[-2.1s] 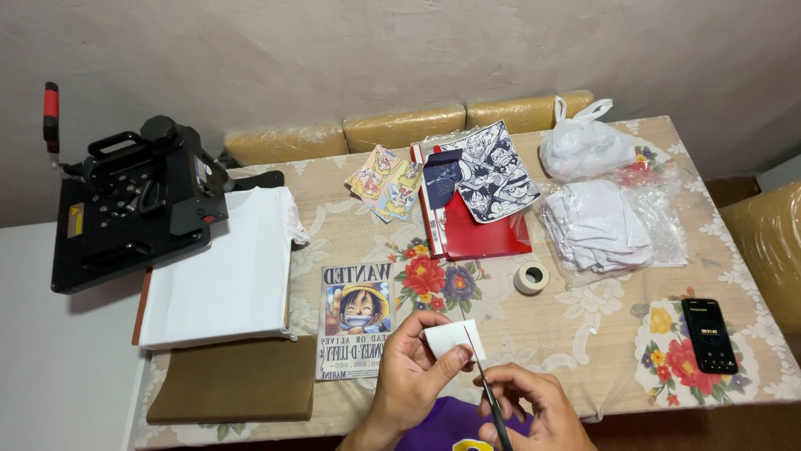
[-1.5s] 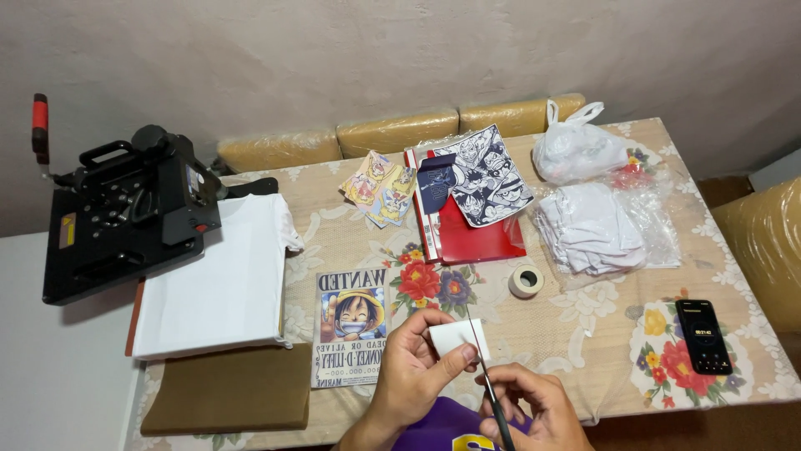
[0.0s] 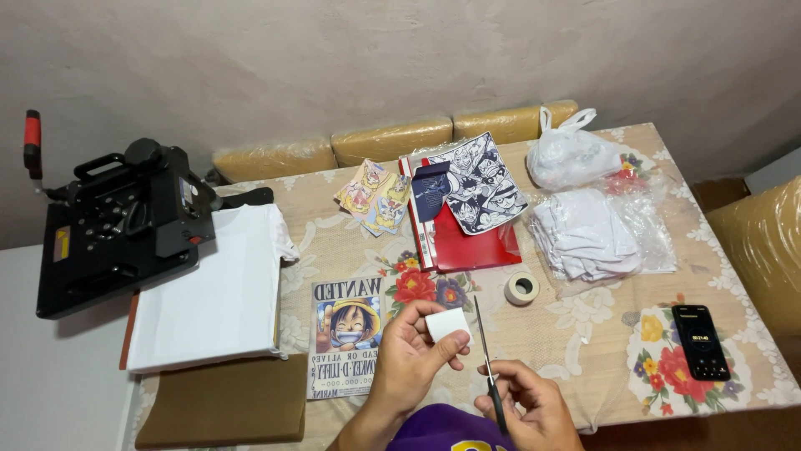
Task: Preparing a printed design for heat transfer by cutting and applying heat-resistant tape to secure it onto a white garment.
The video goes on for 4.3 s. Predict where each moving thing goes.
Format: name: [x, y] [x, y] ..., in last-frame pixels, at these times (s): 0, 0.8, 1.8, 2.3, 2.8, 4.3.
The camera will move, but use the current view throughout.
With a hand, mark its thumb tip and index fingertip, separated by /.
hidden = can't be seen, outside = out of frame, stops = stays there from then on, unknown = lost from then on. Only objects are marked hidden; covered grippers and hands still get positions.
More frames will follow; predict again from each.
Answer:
wide piece of white tape: [447, 326] [458, 326] [464, 329] [463, 328] [465, 325] [476, 328]
left hand: [466, 337]/[450, 317] [466, 335]/[459, 321] [473, 339]/[463, 325] [472, 340]/[463, 324] [476, 337]/[465, 327] [476, 335]/[475, 335]
right hand: [487, 393]/[480, 375] [473, 406]/[473, 377] [474, 405]/[475, 380] [473, 402]/[475, 379] [473, 410]/[471, 381] [477, 408]/[476, 384]

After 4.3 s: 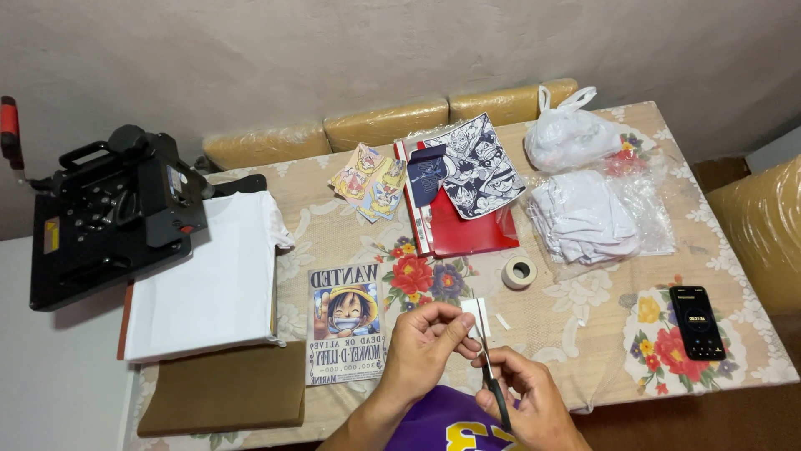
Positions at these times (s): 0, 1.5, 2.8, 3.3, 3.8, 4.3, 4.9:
black-handled scissors: [491, 372] [495, 367] [503, 370] [499, 371] [496, 366] [511, 338] [510, 346]
wide piece of white tape: [472, 313] [464, 313] hidden hidden hidden hidden [433, 333]
small white tape strip: hidden hidden [480, 328] [490, 338] [485, 333] [444, 323] [422, 345]
left hand: [472, 321]/[472, 320] [464, 321]/[464, 313] [471, 328]/[473, 308] [482, 337]/[477, 319] [480, 332]/[473, 318] [447, 323]/[442, 311] [424, 346]/[414, 334]
right hand: [473, 393]/[473, 369] [480, 387]/[478, 368] [489, 399]/[485, 375] [484, 398]/[480, 375] [479, 388]/[482, 371] [497, 346]/[511, 349] [517, 364]/[518, 363]

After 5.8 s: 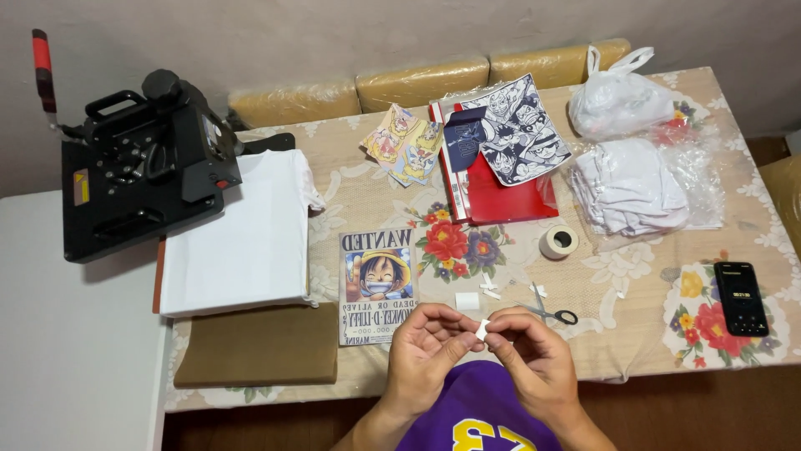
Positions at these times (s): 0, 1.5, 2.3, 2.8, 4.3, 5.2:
printed WANTED poster transfer sheet: [378, 286] [378, 286] [378, 286] [380, 285] [273, 293] [239, 285]
small white tape strip: [483, 330] [520, 294] [542, 314] [523, 314] [333, 330] [259, 322]
left hand: [473, 339]/[460, 322] [519, 305]/[492, 294] [467, 246]/[451, 253] [423, 350]/[405, 322] [244, 338]/[243, 341] [224, 337]/[225, 328]
right hand: [490, 338]/[488, 331] [530, 308]/[527, 300] [549, 316]/[541, 313] [529, 310]/[513, 310] [332, 330]/[321, 330] [261, 321]/[261, 322]

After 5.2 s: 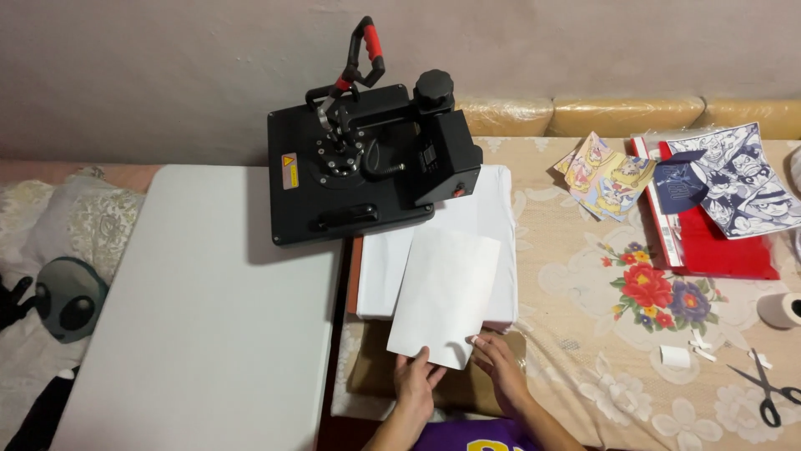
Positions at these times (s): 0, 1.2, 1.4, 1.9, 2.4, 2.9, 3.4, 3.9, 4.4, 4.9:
printed WANTED poster transfer sheet: [444, 296] [439, 269] [437, 262] [432, 250] stops
small white tape strip: [472, 340] [480, 298] [474, 292] [472, 275] [473, 270] [480, 274] [480, 249] [473, 246] [474, 248] [474, 252]
left hand: [425, 348]/[415, 337] [395, 320]/[395, 320] [390, 311]/[390, 312] [383, 294]/[381, 293] [385, 293]/[382, 292] [402, 294]/[386, 290] [487, 292]/[471, 259] stops
right hand: [477, 339]/[472, 340] [472, 313]/[474, 299] [467, 303]/[469, 292] [458, 295]/[466, 278] [455, 293]/[467, 274] [475, 281]/[482, 269] [491, 252]/[484, 243] [481, 252]/[476, 244] [482, 258]/[479, 245] [483, 259]/[475, 253]

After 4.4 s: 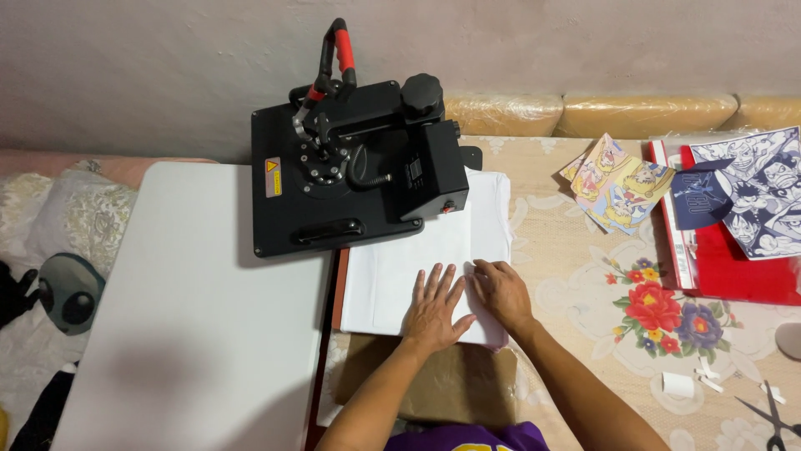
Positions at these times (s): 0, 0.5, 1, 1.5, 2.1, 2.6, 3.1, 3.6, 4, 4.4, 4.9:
left hand: [478, 316]/[464, 280] [477, 317]/[463, 280] [478, 317]/[464, 280] [478, 317]/[463, 280] [476, 315]/[462, 279] [477, 315]/[463, 278] [478, 316]/[463, 280] [443, 365]/[433, 330] [451, 410]/[456, 391] [493, 425]/[490, 409] [544, 444]/[538, 427]
right hand: [478, 278]/[475, 263] [479, 278]/[470, 271] [482, 280]/[471, 272] [478, 274]/[468, 271] [475, 273]/[467, 272] [486, 277]/[474, 277] [495, 283]/[471, 274] [565, 378]/[564, 361] [661, 399]/[687, 399] [669, 384]/[698, 388] [712, 393]/[718, 378]

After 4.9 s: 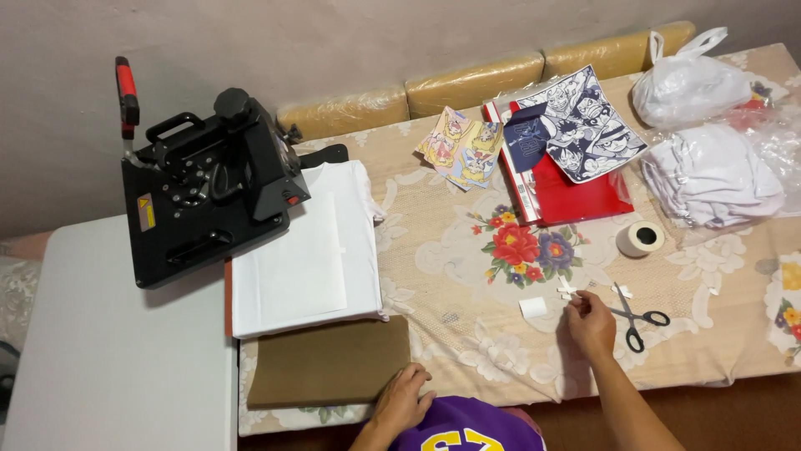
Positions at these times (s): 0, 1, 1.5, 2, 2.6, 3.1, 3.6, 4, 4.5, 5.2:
black-handled scissors: [631, 317] [631, 317] [631, 317] [631, 317] [660, 325] [721, 327] [721, 327] [721, 327] [721, 327] hidden
wide piece of white tape: [533, 307] [533, 307] [533, 307] [533, 307] [533, 307] [550, 302] [543, 307] [522, 320] stops
small white tape strip: [623, 291] [623, 291] [623, 291] [623, 291] [623, 291] [623, 291] [618, 296] [601, 291] hidden hidden
small white tape strip: [567, 291] [579, 294] [498, 328] [471, 339] [528, 321] hidden hidden hidden hidden hidden
left hand: [436, 392]/[431, 379] [449, 389]/[444, 374] [488, 331]/[493, 327] [465, 346]/[465, 341] [524, 328]/[520, 329] [547, 310]/[541, 309] [537, 313]/[532, 311] [519, 328]/[513, 326] stops
right hand: [571, 307]/[577, 293] [578, 297]/[576, 294] [511, 324]/[507, 321] [585, 323]/[600, 310] [638, 347]/[645, 322] [632, 311]/[631, 293] [618, 302]/[613, 291] [607, 297]/[600, 289] [577, 306]/[566, 296] [559, 292]/[558, 295]

